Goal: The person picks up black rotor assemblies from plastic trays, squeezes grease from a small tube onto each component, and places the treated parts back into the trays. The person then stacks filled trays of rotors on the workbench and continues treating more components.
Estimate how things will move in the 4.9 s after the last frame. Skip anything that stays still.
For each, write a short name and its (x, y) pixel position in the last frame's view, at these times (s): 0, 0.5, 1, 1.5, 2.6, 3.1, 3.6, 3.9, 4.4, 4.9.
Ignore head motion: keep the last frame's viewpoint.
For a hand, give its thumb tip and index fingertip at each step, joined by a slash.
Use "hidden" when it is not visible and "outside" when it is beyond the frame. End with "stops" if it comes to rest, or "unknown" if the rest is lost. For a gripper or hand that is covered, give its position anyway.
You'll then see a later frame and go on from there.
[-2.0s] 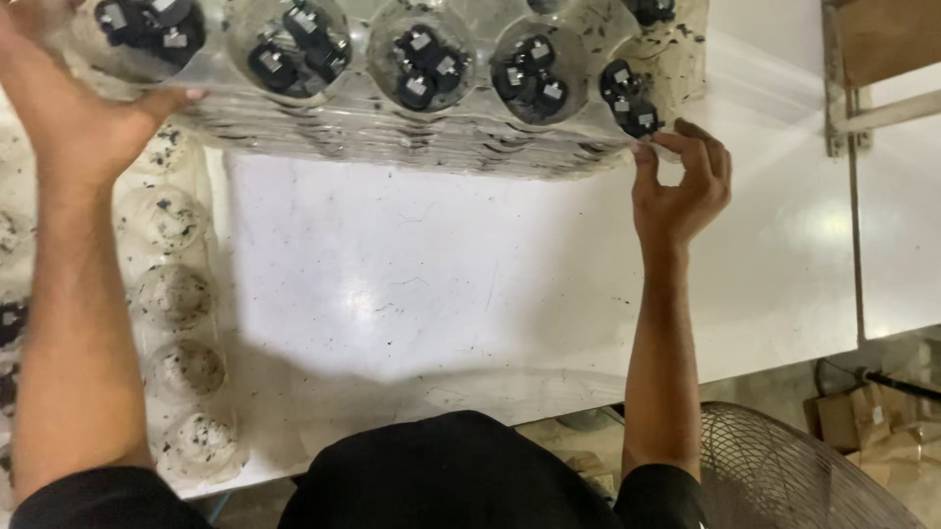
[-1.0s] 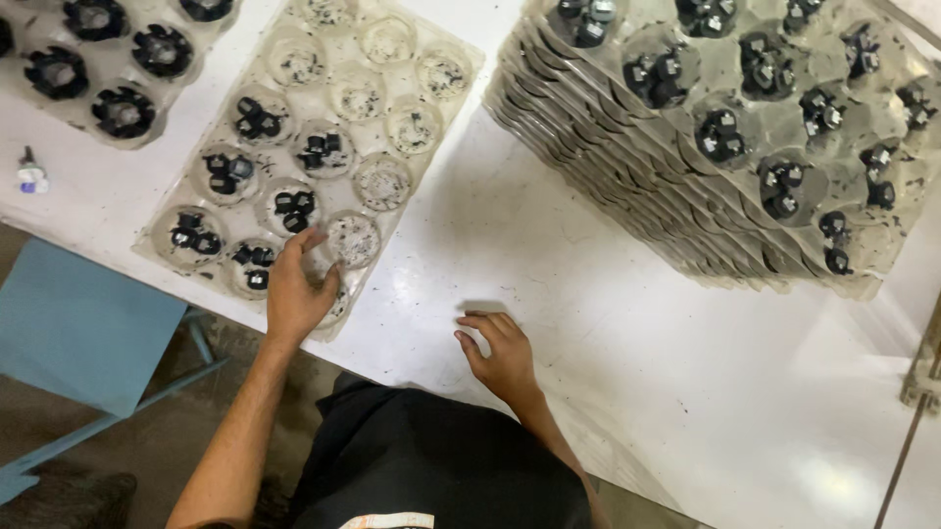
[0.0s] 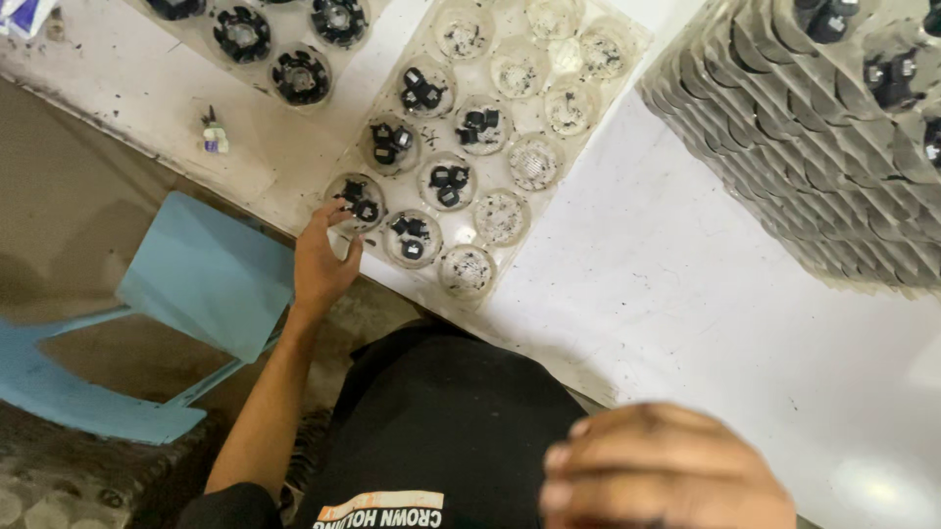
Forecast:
blue plastic chair: (206, 276) (206, 276) (206, 276) (226, 258) (213, 270) (216, 270) (190, 258) (187, 233) hidden hidden
left hand: (359, 236)/(338, 199) (305, 262)/(272, 245) (347, 351)/(322, 335) (302, 255)/(286, 235) (229, 198)/(220, 186) (196, 238)/(188, 221) (174, 181)/(172, 186) (185, 165)/(184, 167) (233, 197)/(235, 192) (237, 188)/(238, 175)
right hand: (567, 516)/(559, 489) (568, 329)/(571, 313) (559, 346)/(562, 331) (538, 259)/(550, 251) (526, 295)/(551, 279) (726, 373)/(768, 405) unknown

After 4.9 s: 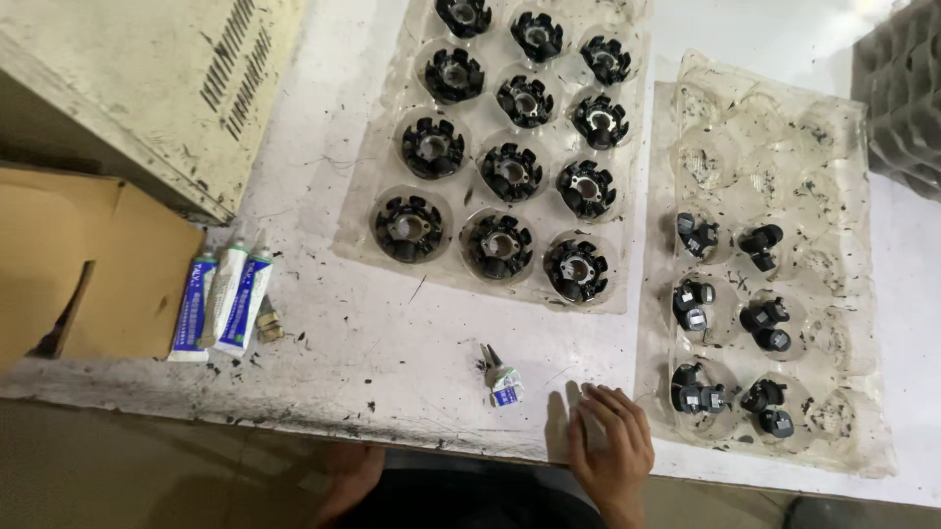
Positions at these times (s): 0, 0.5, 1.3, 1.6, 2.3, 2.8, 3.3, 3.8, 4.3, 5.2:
clear plastic tray of rotors: (525, 103) (525, 103) (525, 103) (525, 103) (525, 103) (525, 103) (511, 171) (498, 264) stops
small squeezed grease tube: (503, 384) (503, 384) (530, 397) (565, 406) (570, 406) (570, 408) (625, 452) (640, 471) (619, 486) (565, 458)
black rotor assembly: hidden hidden outside outside outside outside outside outside (441, 84) (465, 388)
black rotor assembly: hidden hidden hidden hidden hidden hidden (542, 51) (522, 109) stops
black rotor assembly: hidden hidden hidden hidden hidden hidden (606, 60) (592, 132) stops
left hand: (385, 425)/(374, 407) (381, 411)/(363, 395) (388, 438)/(359, 400) outside/(433, 492) (464, 292)/(479, 287) (476, 282)/(488, 284) (465, 372)/(468, 385) (471, 386)/(457, 359) (461, 101)/(423, 88) (417, 354)/(448, 308)
right hand: (580, 410)/(593, 393) (667, 385)/(677, 356) (513, 390)/(530, 367) (544, 397)/(568, 379) (545, 396)/(571, 382) (545, 398)/(573, 383) (597, 443)/(632, 436) (624, 467)/(655, 463) (599, 481)/(623, 486) (556, 453)/(581, 463)

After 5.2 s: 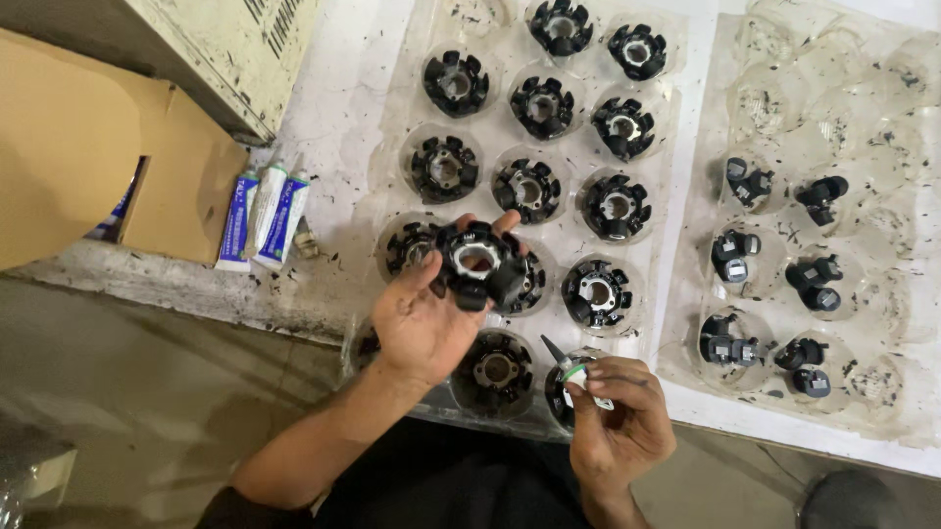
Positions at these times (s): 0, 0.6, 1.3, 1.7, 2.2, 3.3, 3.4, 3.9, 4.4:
small squeezed grease tube: (579, 379) (553, 421) (550, 420) (546, 415) (574, 426) (564, 436) (564, 437) (575, 439) (573, 440)
black rotor assembly: (478, 264) (462, 358) (464, 346) (463, 348) (460, 346) (463, 351) (464, 352) (476, 344) (488, 344)
left hand: (437, 258)/(472, 220) (484, 359)/(528, 327) (496, 342)/(534, 329) (500, 343)/(531, 327) (492, 344)/(525, 329) (500, 351)/(531, 341) (500, 352)/(530, 340) (469, 317)/(510, 299) (480, 312)/(522, 306)
right hand: (572, 380)/(596, 389) (552, 412)/(575, 434) (573, 428)/(573, 431) (572, 425)/(572, 421) (556, 416)/(575, 402) (549, 424)/(560, 418) (546, 423)/(560, 419) (563, 426)/(581, 417) (553, 429)/(577, 422)

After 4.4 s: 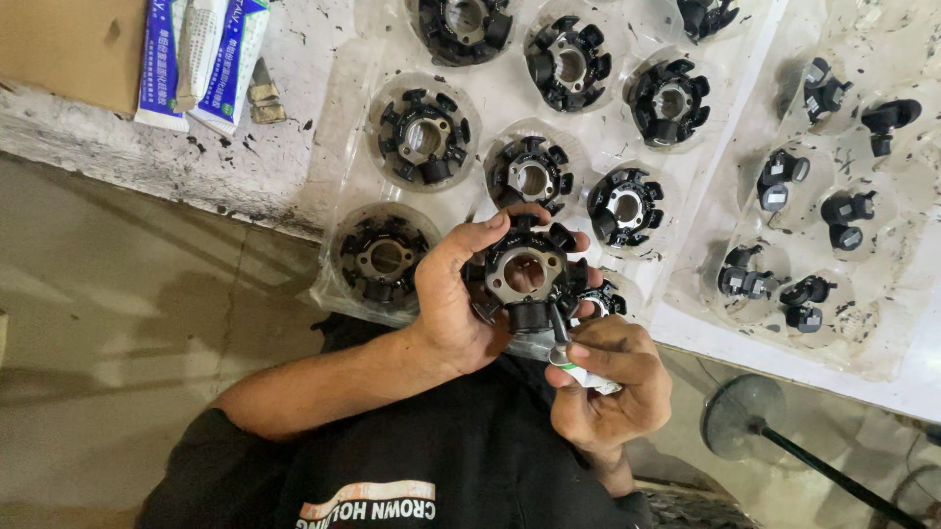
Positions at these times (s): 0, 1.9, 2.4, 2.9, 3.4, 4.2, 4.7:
small squeezed grease tube: (578, 369) (631, 363) (589, 370) (573, 376) (578, 379) (602, 388) (594, 389)
black rotor assembly: hidden outside (516, 190) (562, 306) (564, 299) (549, 277) (551, 284)
left hand: (493, 219)/(544, 217) outside (469, 205)/(519, 118) (567, 322)/(604, 291) (572, 307)/(602, 294) (506, 235)/(564, 215) (521, 228)/(578, 233)
right hand: (557, 355)/(585, 352) (617, 361)/(637, 349) (571, 351)/(586, 346) (565, 358)/(566, 354) (566, 366)/(565, 357) (585, 358)/(600, 359) (579, 363)/(591, 366)

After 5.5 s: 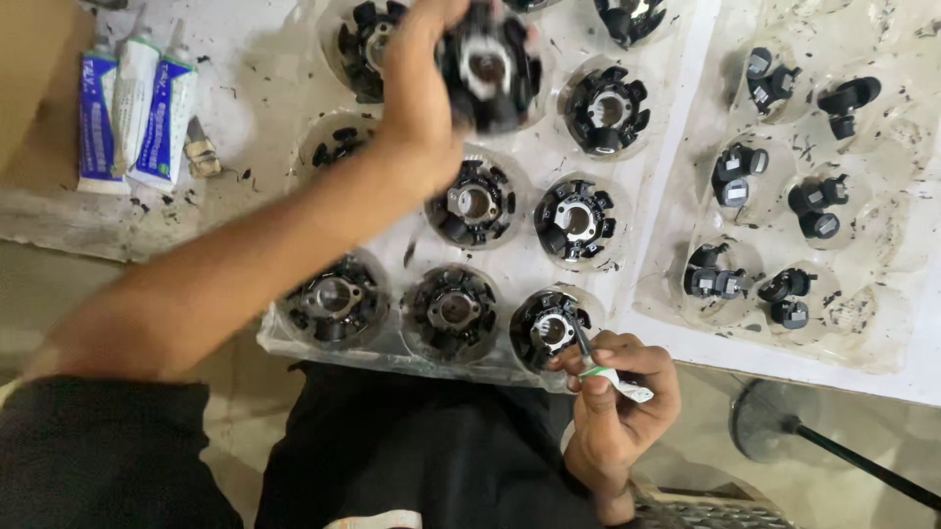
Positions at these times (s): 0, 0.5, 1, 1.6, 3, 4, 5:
small squeezed grease tube: (609, 381) (593, 372) (598, 370) (621, 371) (559, 433) (561, 433) (571, 419)
black rotor assembly: (487, 68) hidden hidden outside stops
black rotor assembly: hidden hidden hidden outside (484, 394) (482, 343) (499, 328)
right hand: (592, 375)/(600, 362) (575, 364)/(585, 352) (583, 360)/(593, 351) (600, 363)/(615, 351) (548, 417)/(537, 405) (550, 414)/(544, 398) (558, 394)/(549, 388)

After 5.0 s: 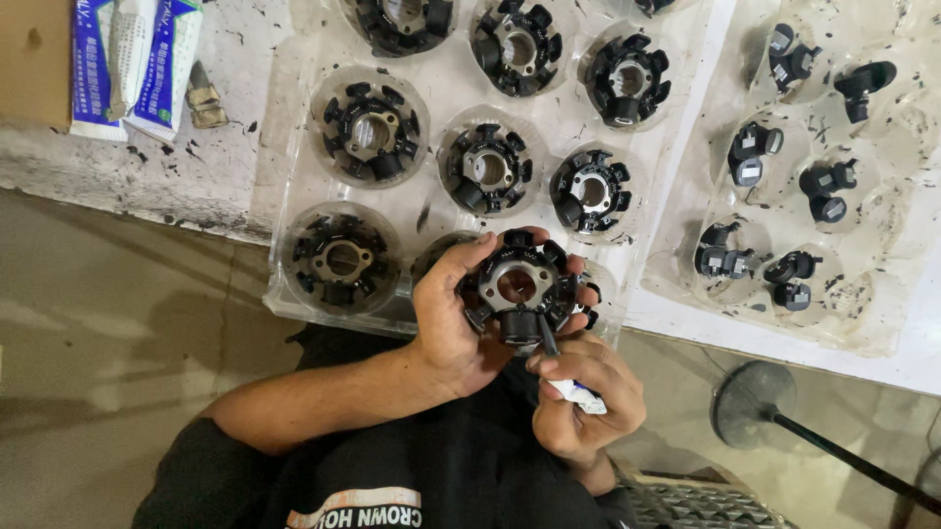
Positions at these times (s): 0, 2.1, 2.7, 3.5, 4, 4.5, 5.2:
clear plastic tray of rotors: (518, 53) (518, 53) (518, 53) (518, 53) (518, 53) (518, 53) (550, 76)
small squeezed grease tube: (573, 392) (492, 364) (521, 313) (586, 313) (321, 263) (188, 216) (189, 226)
black rotor assembly: (518, 287) hidden hidden outside outside outside outside
right hand: (560, 367)/(553, 361) (527, 349)/(546, 343) (552, 314)/(576, 312) (670, 308)/(705, 263) (735, 286)/(753, 245) outside outside

